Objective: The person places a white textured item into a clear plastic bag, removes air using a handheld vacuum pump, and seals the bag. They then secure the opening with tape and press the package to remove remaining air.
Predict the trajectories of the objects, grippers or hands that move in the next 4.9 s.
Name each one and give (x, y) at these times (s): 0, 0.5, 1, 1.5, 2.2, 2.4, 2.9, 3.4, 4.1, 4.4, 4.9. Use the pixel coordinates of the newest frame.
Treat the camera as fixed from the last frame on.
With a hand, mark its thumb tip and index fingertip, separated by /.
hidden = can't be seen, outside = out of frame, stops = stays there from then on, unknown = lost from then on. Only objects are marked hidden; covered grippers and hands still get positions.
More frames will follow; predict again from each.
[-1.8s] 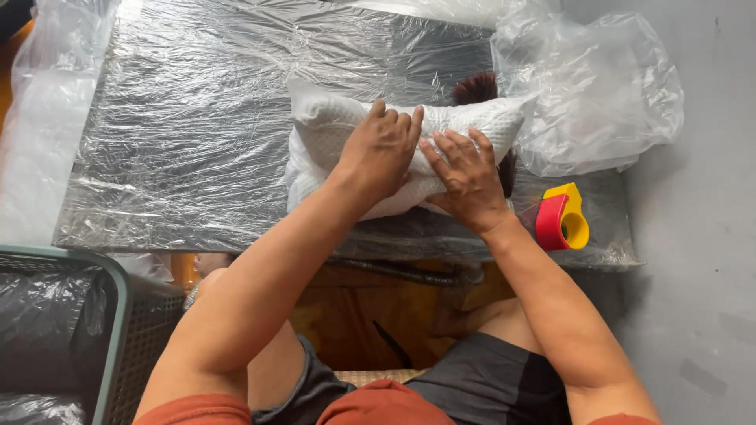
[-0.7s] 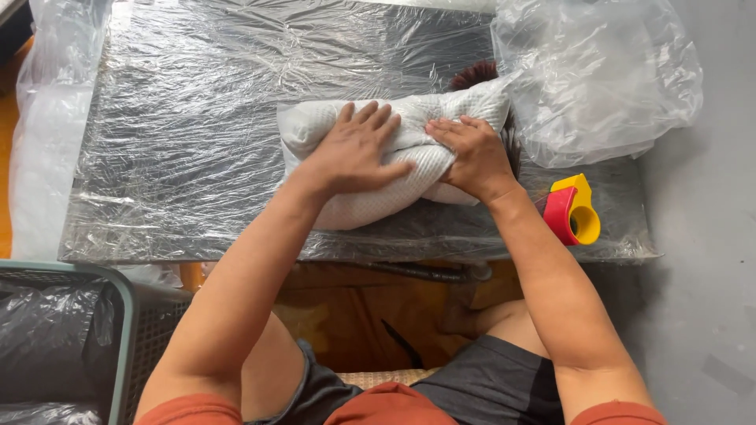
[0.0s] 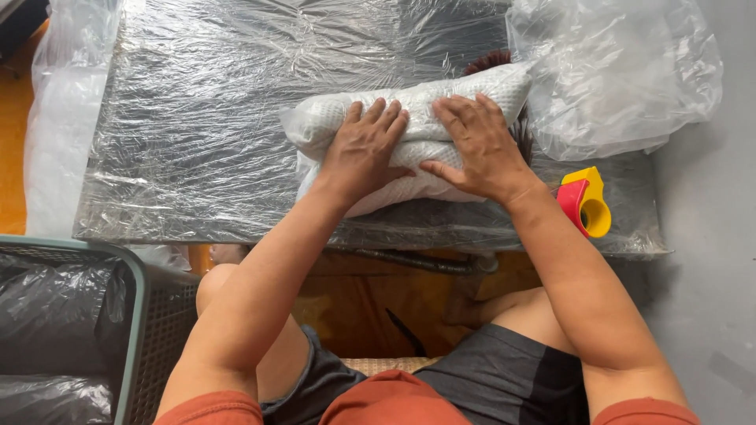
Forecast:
white textured pillow in clear plastic bag: (408, 142) (406, 142) (403, 148) (406, 145) (400, 136) (400, 126) (397, 118) (396, 115) (395, 112) (394, 106) (394, 101)
left hand: (407, 178)/(406, 115) (409, 156)/(409, 107) (423, 149)/(400, 99) (418, 180)/(406, 121) (393, 213)/(378, 196) (396, 195)/(376, 190) (393, 184)/(383, 167) (383, 210)/(395, 161) (390, 204)/(394, 154) (392, 197)/(390, 154) (391, 184)/(398, 137)
right hand: (418, 167)/(435, 102) (425, 151)/(434, 101) (426, 177)/(432, 137) (431, 218)/(432, 188) (414, 205)/(432, 193) (413, 178)/(437, 193) (402, 168)/(429, 183) (401, 157)/(422, 163) (412, 202)/(408, 136) (414, 200)/(412, 143) (412, 203)/(404, 119)

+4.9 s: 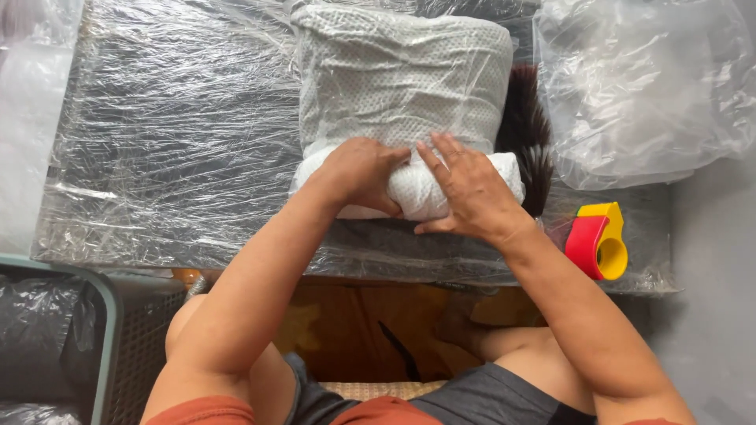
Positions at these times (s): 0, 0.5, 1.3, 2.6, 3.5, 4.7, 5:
white textured pillow in clear plastic bag: (405, 120) (404, 155) (401, 195) (396, 172) (403, 155) (398, 199) (403, 214)
left hand: (395, 212)/(405, 158) (404, 249)/(403, 183) (426, 282)/(425, 191) (435, 163)/(408, 137) (431, 111)/(404, 105) (425, 252)/(397, 189) (465, 197)/(433, 120)
right hand: (417, 234)/(416, 143) (427, 248)/(426, 173) (437, 251)/(422, 203) (418, 203)/(419, 136) (402, 76)/(412, 80) (412, 241)/(415, 170) (401, 275)/(411, 211)

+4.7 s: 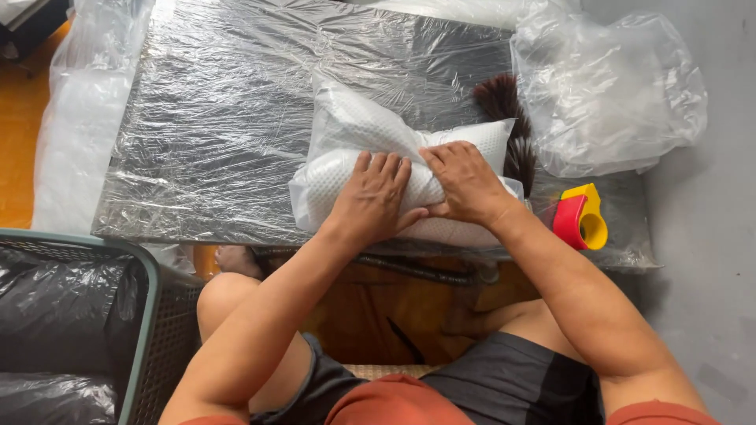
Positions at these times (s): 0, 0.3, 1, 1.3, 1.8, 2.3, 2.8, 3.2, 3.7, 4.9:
white textured pillow in clear plastic bag: (408, 175) (413, 184) (415, 178) (417, 180) (415, 179) (423, 179) (423, 174) (423, 172) (424, 172) (415, 182)
red and yellow tape dispenser: (580, 220) (580, 220) (580, 220) (580, 220) (580, 220) (580, 220) (580, 220) (580, 220) (580, 216) (504, 135)
left hand: (432, 212)/(407, 162) (463, 160)/(434, 106) (416, 236)/(424, 153) (413, 235)/(422, 169) (412, 221)/(422, 164) (427, 206)/(436, 169) (427, 208)/(455, 186) (425, 207)/(452, 186) (426, 208)/(452, 188) (431, 208)/(453, 186)
right hand: (419, 216)/(420, 153) (412, 242)/(419, 181) (417, 212)/(432, 174) (413, 237)/(437, 182) (429, 227)/(440, 167) (431, 209)/(446, 174) (436, 205)/(447, 173) (431, 222)/(448, 170) (562, 222)/(590, 223) (538, 102)/(524, 112)

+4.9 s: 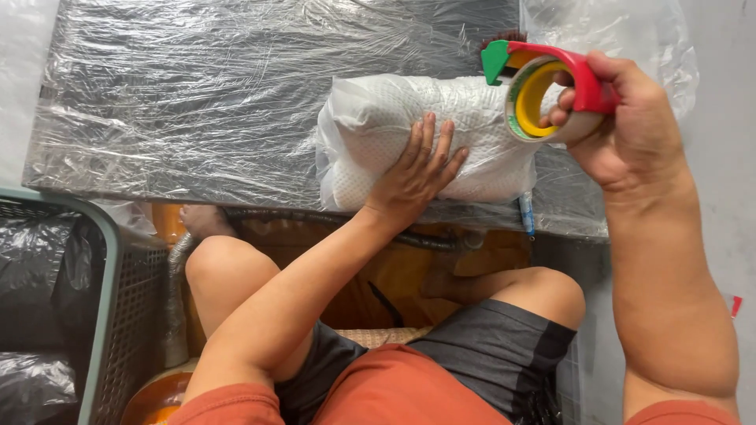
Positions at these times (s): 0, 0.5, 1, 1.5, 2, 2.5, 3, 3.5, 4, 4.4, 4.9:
white textured pillow in clear plastic bag: (428, 142) (430, 141) (432, 141) (434, 136) (432, 127) (434, 126) (444, 150) (439, 154) (438, 154) (433, 139) (436, 141)
red and yellow tape dispenser: (550, 94) (482, 108) (480, 108) (470, 117) (471, 173) (447, 257) (442, 259) (439, 265) (413, 287) (585, 229) (573, 195)
left hand: (443, 171)/(469, 149) (447, 171)/(467, 149) (437, 169)/(461, 143) (431, 157)/(437, 127) (429, 145)/(430, 118) (422, 135)/(429, 120) (437, 172)/(439, 149) (438, 215)/(436, 162) (445, 203)/(436, 159) (432, 198)/(435, 136) (436, 197)/(437, 136)
right hand: (592, 59)/(571, 70) (495, 81)/(482, 99) (490, 74)/(482, 95) (470, 104)/(462, 119) (473, 180)/(459, 192) (452, 275)/(441, 272) (447, 269)/(436, 267) (440, 273)/(429, 275) (415, 271)/(407, 284) (566, 237)/(567, 253) (549, 206)/(581, 202)

